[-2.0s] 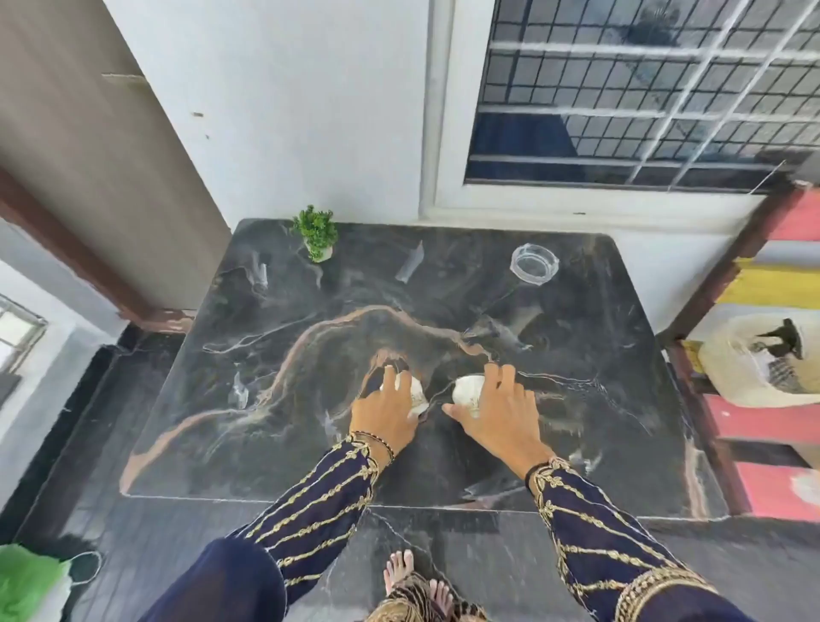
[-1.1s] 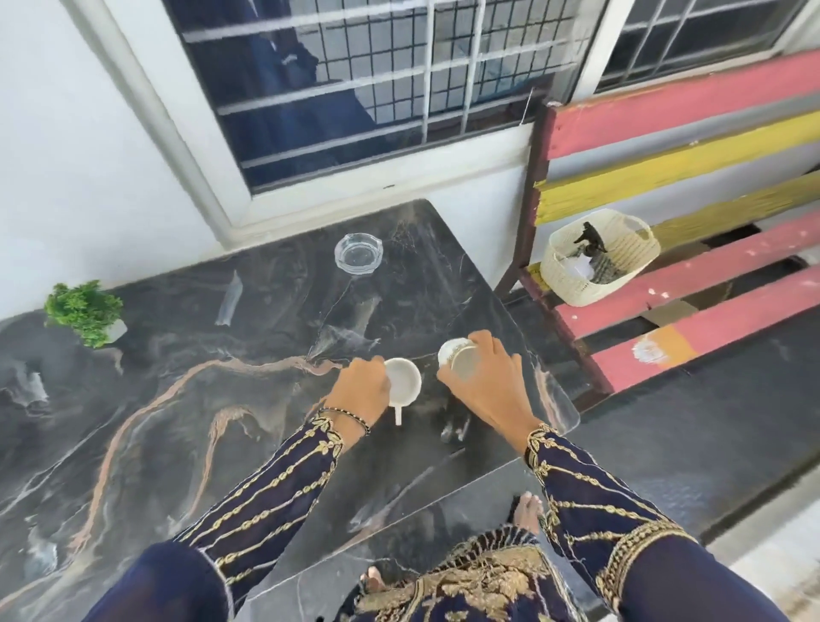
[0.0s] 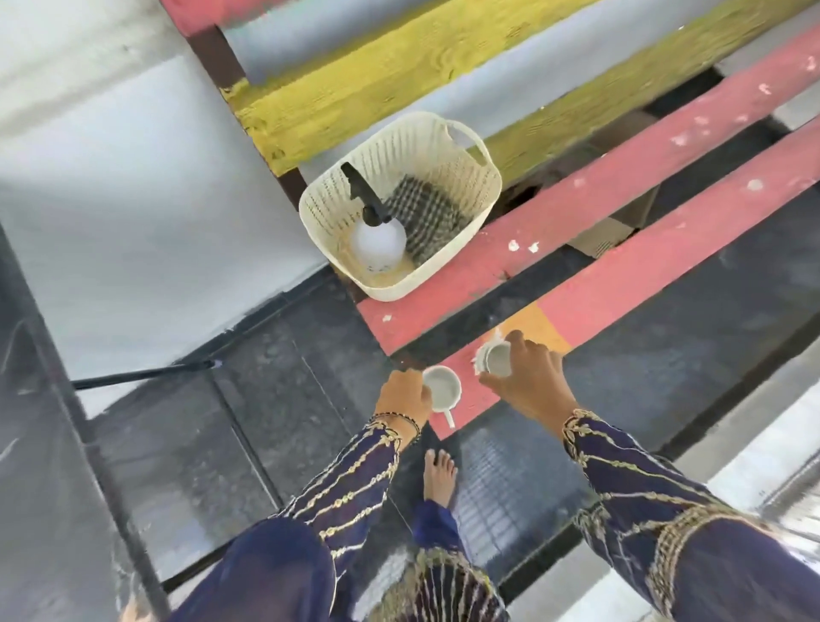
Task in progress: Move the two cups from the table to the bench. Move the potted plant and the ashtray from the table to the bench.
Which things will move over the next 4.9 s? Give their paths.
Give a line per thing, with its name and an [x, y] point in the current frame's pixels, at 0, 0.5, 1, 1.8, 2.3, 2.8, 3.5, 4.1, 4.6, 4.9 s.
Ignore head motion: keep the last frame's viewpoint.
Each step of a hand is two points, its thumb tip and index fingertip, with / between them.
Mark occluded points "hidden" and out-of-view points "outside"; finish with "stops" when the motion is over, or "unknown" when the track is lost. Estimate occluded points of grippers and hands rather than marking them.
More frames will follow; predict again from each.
white cup: [441, 389] [455, 381] [462, 373] stops
small green potted plant: outside outside outside outside outside outside outside [391, 262] [542, 254] [542, 235]
clear glass ashtray: outside outside outside outside outside outside outside [460, 281] [594, 298] [583, 291]
left hand: [421, 383]/[412, 383] [439, 375]/[429, 378] [405, 366]/[391, 360] outside outside outside outside [403, 265]/[374, 219] [544, 263]/[539, 236] [539, 244]/[540, 219]
right hand: [480, 369]/[509, 344] [479, 355]/[510, 326] [437, 343]/[460, 319] outside outside outside outside [427, 321]/[488, 246] [560, 324]/[613, 278] [553, 321]/[600, 276]

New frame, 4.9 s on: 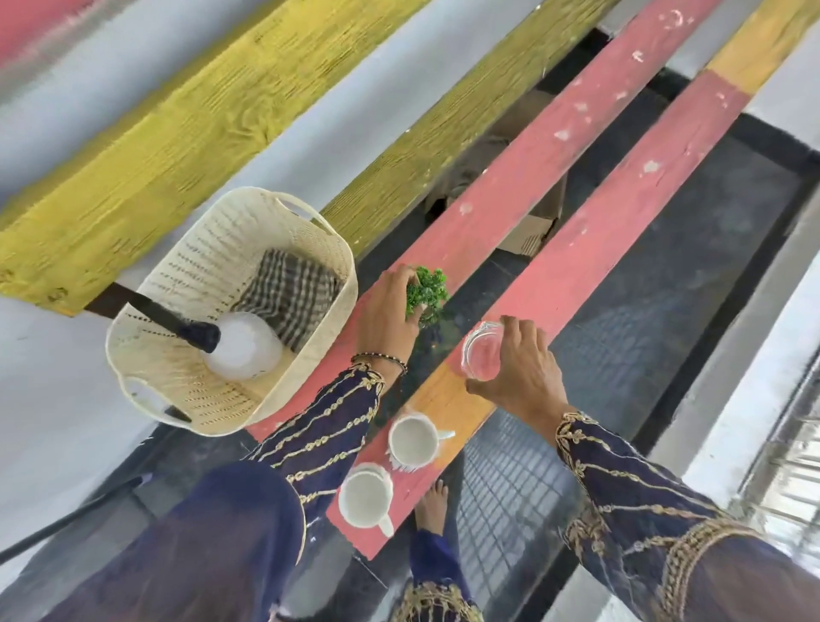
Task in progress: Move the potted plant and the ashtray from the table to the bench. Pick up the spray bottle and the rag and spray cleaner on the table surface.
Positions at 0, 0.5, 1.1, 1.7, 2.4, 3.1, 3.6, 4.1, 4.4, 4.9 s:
small green potted plant: [425, 294] [429, 275] [422, 278] [422, 278] [422, 278] [422, 278] [422, 278] hidden hidden hidden
clear glass ashtray: [484, 351] [483, 348] [447, 369] [447, 369] hidden hidden hidden hidden hidden hidden
white spray bottle with black nozzle: [234, 344] [234, 344] [234, 344] [234, 344] [264, 297] [185, 319] hidden hidden hidden hidden
checkered rag: [292, 295] [292, 295] [292, 295] [292, 295] [257, 299] [166, 334] outside hidden hidden hidden
left hand: [422, 309]/[415, 281] [430, 291]/[417, 253] [399, 301]/[377, 260] [206, 387]/[203, 389] [264, 336]/[255, 346] [80, 310]/[118, 315] unknown
right hand: [463, 389]/[504, 321] [456, 383]/[495, 312] [400, 313]/[418, 273] [216, 368]/[214, 325] [219, 266]/[234, 255] [42, 250]/[92, 249] unknown

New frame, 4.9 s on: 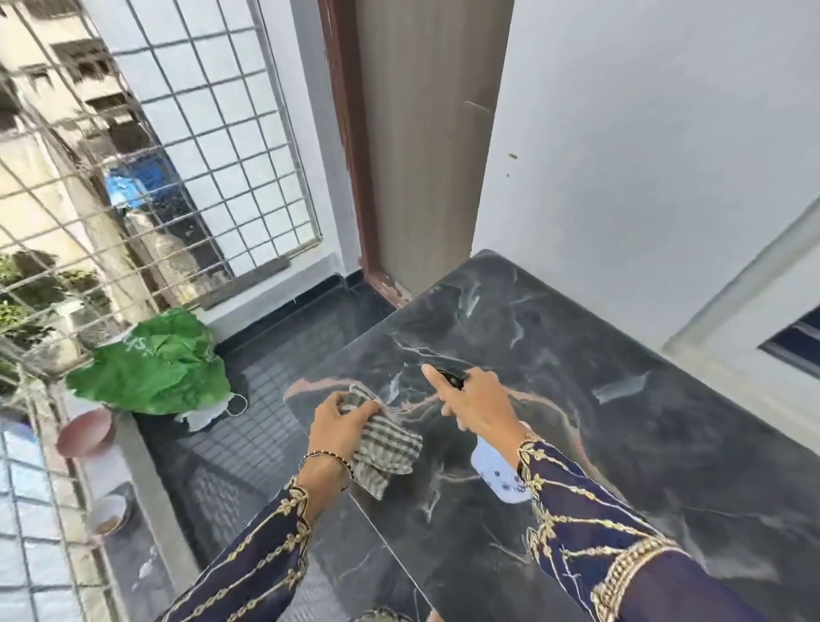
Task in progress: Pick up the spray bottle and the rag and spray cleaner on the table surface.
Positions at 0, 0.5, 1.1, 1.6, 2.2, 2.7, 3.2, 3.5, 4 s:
white spray bottle with black nozzle: [500, 458] [523, 404] [551, 388] [586, 479] outside outside [665, 599] [688, 530] [725, 513]
checkered rag: [382, 445] [399, 377] [426, 356] [430, 404] [360, 512] [370, 541] [515, 489] [567, 455] [592, 453]
left hand: [385, 403]/[370, 404] [410, 346]/[395, 351] [445, 330]/[430, 335] [452, 372]/[438, 373] [357, 445]/[338, 439] [366, 468]/[342, 455] [518, 435]/[490, 423] [569, 412]/[544, 408] [599, 416]/[569, 411]
right hand: [427, 365]/[450, 403] [492, 301]/[500, 340] [548, 281]/[544, 329] [582, 355]/[576, 402] [516, 519]/[532, 581] [507, 531]/[519, 577] [637, 447]/[639, 496] [674, 394]/[668, 438] [746, 386]/[727, 435]

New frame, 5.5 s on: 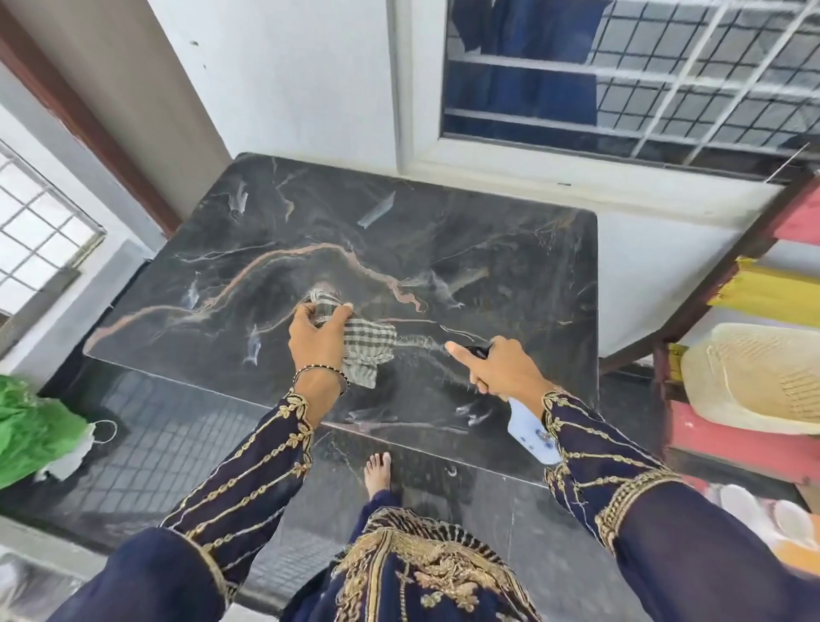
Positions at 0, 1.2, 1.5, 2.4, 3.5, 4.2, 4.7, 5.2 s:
white spray bottle with black nozzle: [532, 426] [581, 487] [624, 497] [572, 296] [752, 340] [770, 363] [753, 363] [757, 363]
checkered rag: [360, 344] [401, 365] [434, 364] [461, 274] [621, 303] [704, 344] [706, 337] [706, 322]
left hand: [351, 301]/[331, 309] [394, 322]/[371, 327] [436, 323]/[413, 327] [459, 243]/[446, 251] [632, 272]/[616, 272] [706, 318]/[693, 317] [718, 313]/[696, 313] [716, 298]/[692, 301]
right hand: [447, 342]/[477, 382] [493, 401]/[521, 441] [548, 389]/[567, 431] [560, 202]/[557, 247] [787, 261]/[771, 306] [793, 326]/[792, 354] [769, 350]/[773, 363] [779, 333]/[785, 336]

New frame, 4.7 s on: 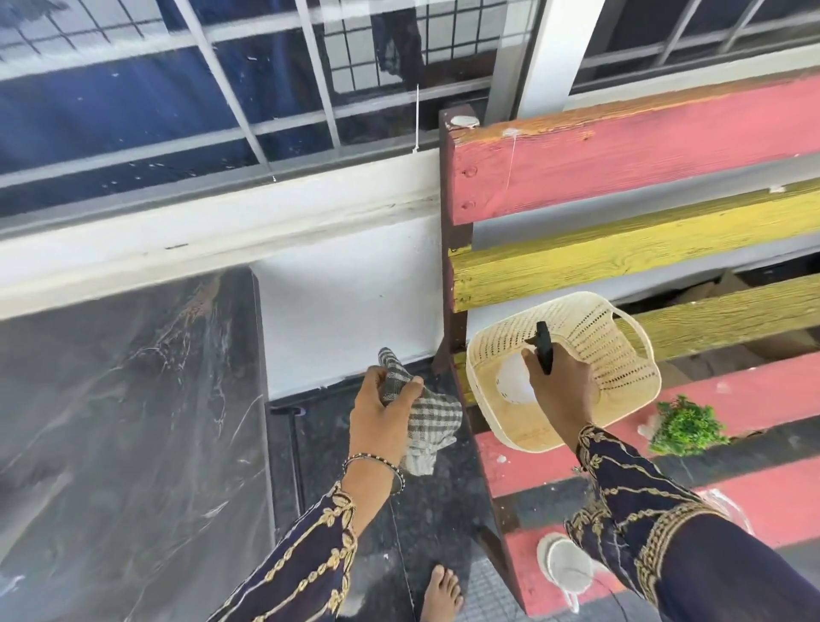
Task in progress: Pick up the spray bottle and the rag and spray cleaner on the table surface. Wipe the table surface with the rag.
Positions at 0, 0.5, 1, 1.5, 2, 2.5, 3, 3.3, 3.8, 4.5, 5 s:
checkered rag: [424, 418] [389, 432] outside outside outside outside outside outside outside outside outside
left hand: [425, 377]/[407, 379] [384, 390]/[365, 399] outside outside outside outside outside outside outside outside outside
right hand: [530, 352]/[540, 365] [514, 354]/[525, 351] outside/[77, 546] outside outside outside outside outside outside outside outside

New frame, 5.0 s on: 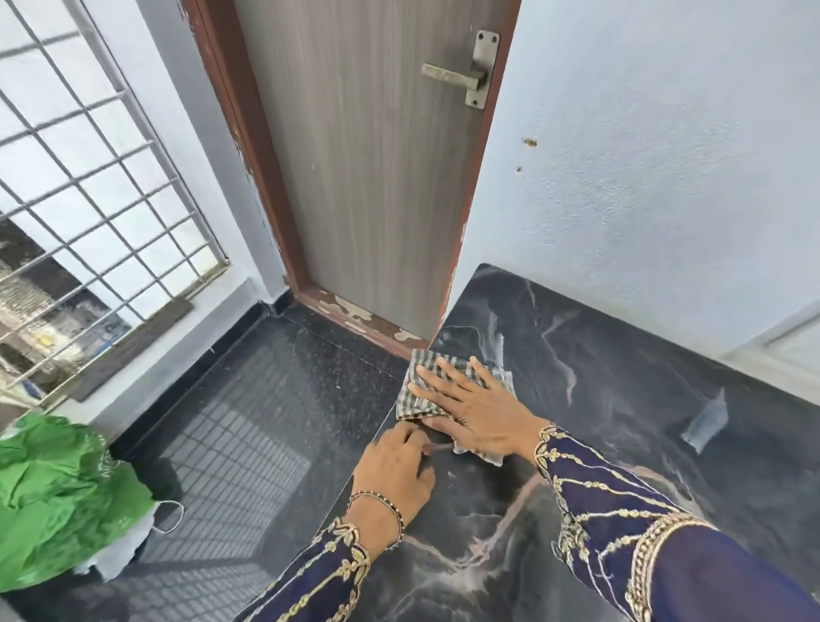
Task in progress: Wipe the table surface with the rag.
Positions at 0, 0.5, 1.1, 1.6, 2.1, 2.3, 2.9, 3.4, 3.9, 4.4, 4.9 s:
checkered rag: [454, 394] [493, 304] [561, 321] [512, 452] outside outside [568, 526] [577, 391] [615, 343] [653, 398] outside
left hand: [435, 458]/[432, 437] [435, 402]/[439, 359] [435, 420]/[441, 360] [449, 478]/[440, 417] [427, 616]/[447, 558] outside/[461, 561] [501, 537]/[503, 492] [571, 472]/[527, 384] [561, 480]/[536, 425] [559, 482]/[526, 397] outside/[551, 605]
right hand: [432, 416]/[413, 381] [469, 309]/[464, 283] [533, 322]/[533, 294] [477, 488]/[467, 441] outside outside [545, 558]/[521, 506] [555, 411]/[535, 377] [591, 346]/[582, 319] [622, 411]/[614, 376] outside/[557, 613]

